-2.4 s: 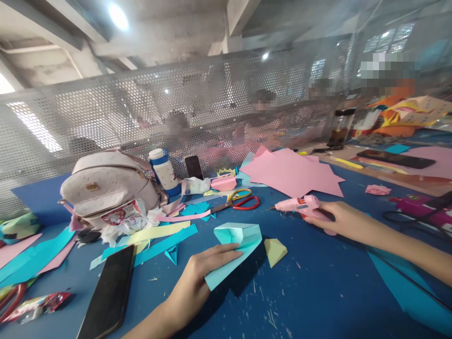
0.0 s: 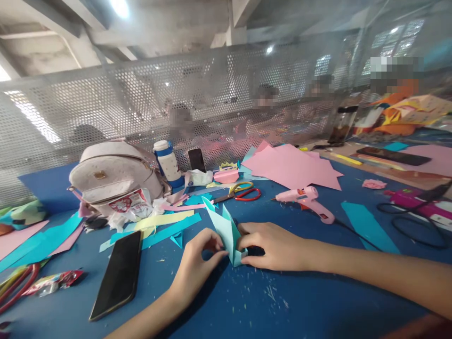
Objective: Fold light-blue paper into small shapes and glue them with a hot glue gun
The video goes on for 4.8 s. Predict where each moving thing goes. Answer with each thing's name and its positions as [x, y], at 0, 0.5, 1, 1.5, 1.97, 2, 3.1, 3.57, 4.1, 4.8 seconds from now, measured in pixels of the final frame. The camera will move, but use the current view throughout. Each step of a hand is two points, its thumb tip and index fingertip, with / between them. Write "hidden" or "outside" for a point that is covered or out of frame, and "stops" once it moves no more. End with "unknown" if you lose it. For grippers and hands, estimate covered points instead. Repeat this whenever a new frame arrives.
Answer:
folded light-blue paper: [229, 235] [225, 234] [224, 235] [223, 234] [225, 234] [225, 234] [224, 233] [233, 215] [235, 211] [233, 215]
left hand: [225, 249]/[221, 251] [228, 256]/[227, 258] [230, 261]/[228, 262] [232, 259]/[228, 261] [233, 262]/[229, 262] [233, 262]/[229, 262] [234, 259]/[230, 264] [230, 255]/[236, 234] [228, 258]/[228, 223] [224, 251]/[221, 217]
right hand: [242, 262]/[237, 257] [237, 262]/[233, 260] [238, 263]/[233, 262] [241, 263]/[232, 263] [243, 265]/[239, 266] [243, 265]/[239, 266] [240, 269]/[239, 268] [240, 246]/[248, 247] [238, 244]/[239, 244] [236, 230]/[245, 248]

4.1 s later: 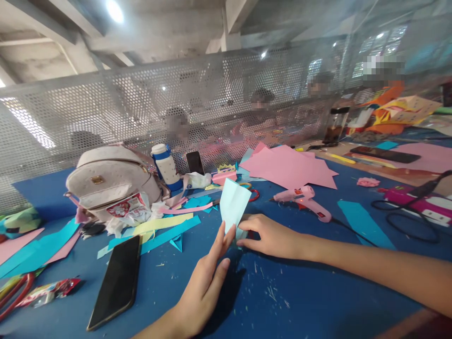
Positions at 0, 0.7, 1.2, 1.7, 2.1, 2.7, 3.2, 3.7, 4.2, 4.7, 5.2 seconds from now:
folded light-blue paper: [234, 212] [232, 216] [230, 219] [228, 221] [227, 223] [224, 223] [232, 219] [223, 222] [224, 240] [229, 243] [232, 223]
left hand: [228, 259]/[227, 224] [224, 253]/[220, 219] [226, 254]/[229, 250] [225, 254]/[232, 260] [234, 261]/[234, 262] [237, 267]/[234, 260] [231, 257]/[241, 251] [227, 254]/[235, 240] [215, 241]/[219, 208] [223, 238]/[236, 221] [226, 246]/[226, 231]
right hand: [237, 244]/[238, 245] [235, 231]/[245, 248] [235, 234]/[254, 246] [233, 243]/[248, 251] [235, 248]/[246, 255] [234, 249]/[244, 257] [239, 234]/[251, 252] [239, 244]/[244, 250] [241, 254]/[238, 254] [235, 265]/[231, 262] [238, 243]/[235, 242]

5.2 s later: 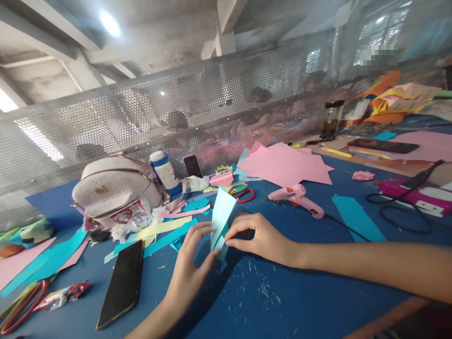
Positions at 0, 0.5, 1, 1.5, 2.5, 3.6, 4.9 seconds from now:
folded light-blue paper: [222, 224] [212, 231] [214, 229] [218, 237] [217, 239] [218, 246] [215, 237]
left hand: [217, 246]/[217, 232] [222, 242]/[215, 212] [230, 254]/[212, 210] [234, 271]/[226, 216] [217, 250]/[221, 223] [219, 244]/[226, 224] [223, 253]/[213, 216]
right hand: [226, 243]/[224, 242] [221, 235]/[220, 237] [221, 242]/[223, 243] [224, 238]/[218, 246] [221, 227]/[217, 231] [218, 240]/[213, 239] [223, 222]/[221, 227]

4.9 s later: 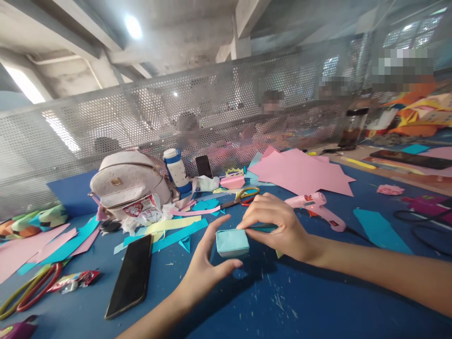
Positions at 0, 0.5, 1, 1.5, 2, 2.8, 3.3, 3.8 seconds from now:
pink hot glue gun: [313, 203] [313, 203] [313, 203] [313, 203] [315, 196] [295, 216] [278, 233] [278, 230]
folded light-blue paper: [234, 240] [232, 243] [233, 241] [239, 240] [241, 240] [241, 246] [239, 251] [239, 251]
left hand: [242, 257]/[230, 217] [236, 252]/[236, 235] [230, 250]/[234, 234] [229, 251]/[234, 235] [234, 254]/[237, 234] [239, 260]/[241, 236] [239, 263]/[243, 242] [241, 265]/[244, 242]
right hand: [244, 225]/[242, 230] [242, 231]/[240, 234] [249, 236]/[244, 230] [342, 206]/[348, 193] [311, 205]/[308, 209] unknown

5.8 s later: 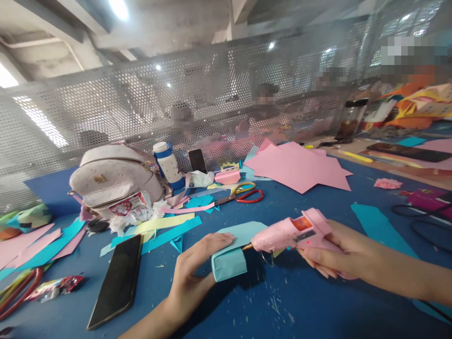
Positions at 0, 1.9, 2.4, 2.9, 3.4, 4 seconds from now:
pink hot glue gun: [297, 234] [329, 203] stops
folded light-blue paper: [234, 251] [229, 244] [224, 256] [227, 261] [228, 267] [229, 267]
left hand: [232, 270]/[233, 244] [220, 256]/[224, 238] [219, 264]/[224, 243] [228, 272]/[229, 248] [230, 276]/[231, 252] [232, 277]/[232, 253]

